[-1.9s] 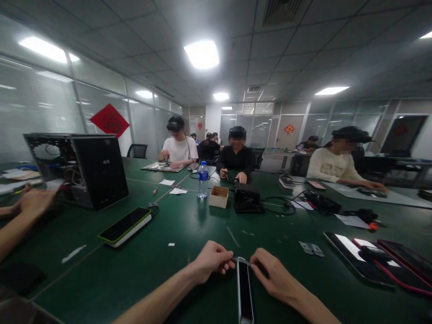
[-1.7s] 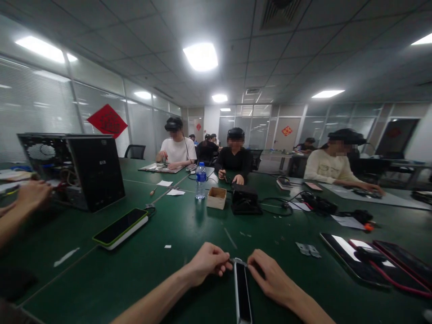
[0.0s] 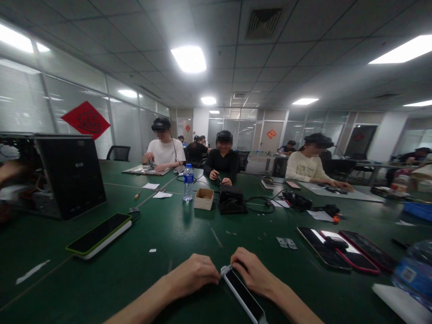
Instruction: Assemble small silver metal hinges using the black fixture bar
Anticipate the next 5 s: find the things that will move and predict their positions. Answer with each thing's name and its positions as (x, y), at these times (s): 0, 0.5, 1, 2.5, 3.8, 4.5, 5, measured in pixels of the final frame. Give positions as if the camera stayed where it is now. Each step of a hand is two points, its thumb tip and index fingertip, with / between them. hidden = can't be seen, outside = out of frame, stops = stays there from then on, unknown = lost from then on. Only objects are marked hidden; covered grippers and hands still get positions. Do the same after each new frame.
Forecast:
black fixture bar with silver frame: (243, 294) (244, 296) (244, 294) (226, 290) stops
left hand: (220, 282)/(222, 284) (220, 277)/(220, 285) (219, 278)/(224, 283) (216, 264)/(217, 262) stops
right hand: (234, 262)/(233, 269) (235, 262)/(232, 269) (236, 262)/(233, 269) (235, 264)/(233, 268) (235, 262)/(235, 263) (273, 223)/(272, 221) (275, 224)/(276, 225)

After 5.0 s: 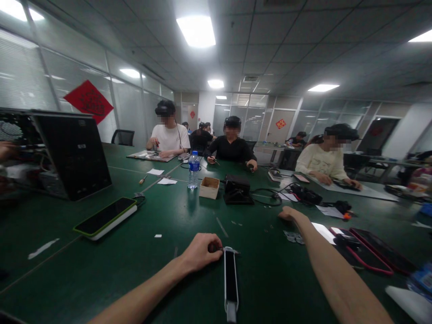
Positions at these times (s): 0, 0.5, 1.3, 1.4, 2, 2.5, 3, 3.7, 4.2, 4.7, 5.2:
left hand: (221, 253)/(221, 251) (220, 254)/(221, 250) (222, 251)/(221, 252) (222, 252)/(222, 251) (227, 255)/(229, 254) (219, 246)/(217, 248) (219, 249)/(218, 251) (222, 252)/(223, 251) stops
right hand: (281, 216)/(282, 217) (266, 221)/(263, 220) (242, 247)/(236, 244) (242, 247)/(236, 244) (235, 256)/(231, 254) (244, 252)/(243, 251) (244, 255)/(242, 253) (243, 257)/(241, 257) stops

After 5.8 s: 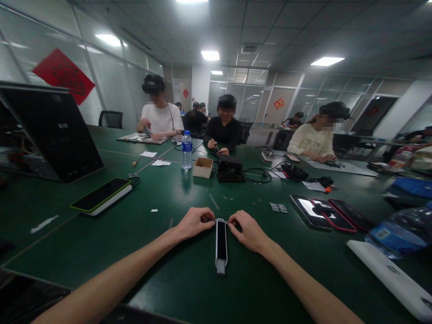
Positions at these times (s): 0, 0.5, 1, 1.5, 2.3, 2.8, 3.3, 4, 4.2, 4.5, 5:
small silver metal hinge: (275, 207) (275, 207) (275, 207) (275, 207) (275, 207) (275, 207) (272, 206) (268, 206) (269, 206) (269, 206) (232, 213)
right hand: (231, 224)/(229, 225) (231, 225)/(230, 226) (230, 225)/(229, 226) (231, 225)/(230, 226) (230, 225)/(229, 226) (230, 224)/(229, 225) (253, 207)/(252, 203) (275, 207)/(273, 206) (273, 207)/(273, 204) (273, 203)/(275, 205) (239, 208)/(236, 210)

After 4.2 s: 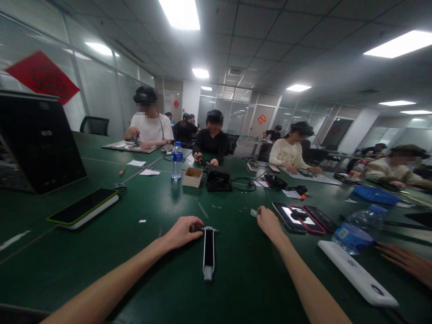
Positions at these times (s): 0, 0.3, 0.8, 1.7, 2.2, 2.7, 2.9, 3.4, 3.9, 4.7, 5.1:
small silver metal hinge: (254, 213) (254, 213) (221, 220) (195, 227) (198, 232) (197, 235) hidden hidden hidden (201, 235) hidden
small silver metal hinge: (261, 214) (261, 214) (261, 214) (261, 214) (261, 214) (262, 217) (262, 218) (243, 219) (217, 228) (219, 235) (220, 237)
left hand: (202, 233)/(204, 227) (203, 233)/(204, 227) (207, 225)/(204, 225) (195, 223)/(197, 222) (197, 226)/(199, 226) (197, 227)/(198, 229) (197, 230)/(198, 232) (199, 231)/(200, 232) stops
right hand: (258, 214)/(258, 212) (258, 210)/(260, 213) (227, 215)/(225, 217) (219, 233)/(217, 232) (219, 233)/(218, 236) (243, 217)/(245, 213) (262, 218)/(264, 216) (244, 223)/(245, 225) (223, 233)/(220, 234) (217, 237)/(217, 239) (221, 233)/(219, 234)

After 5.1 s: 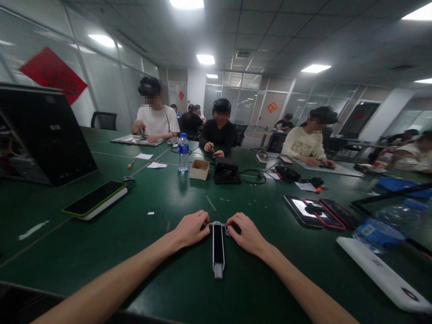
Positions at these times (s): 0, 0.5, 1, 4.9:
black fixture bar with silver frame: (218, 248) (224, 241) stops
left hand: (207, 226)/(207, 226) (213, 223)/(212, 223) (214, 221)/(214, 221) (210, 220)/(212, 221)
right hand: (230, 226)/(228, 227) (233, 223)/(231, 223) (255, 201)/(253, 199) unknown

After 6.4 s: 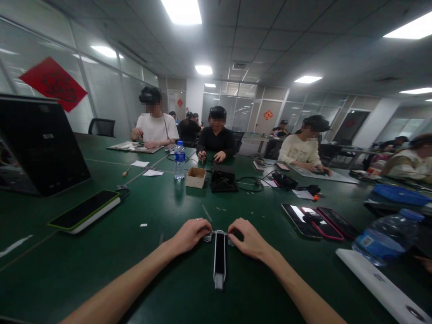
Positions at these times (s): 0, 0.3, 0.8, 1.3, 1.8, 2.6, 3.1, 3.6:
right hand: (232, 234)/(230, 235) (230, 234)/(229, 235) (230, 235)/(229, 235) (250, 213)/(250, 209) (254, 218)/(252, 218) (244, 222)/(238, 215) (235, 230)/(228, 225) (234, 229)/(229, 230)

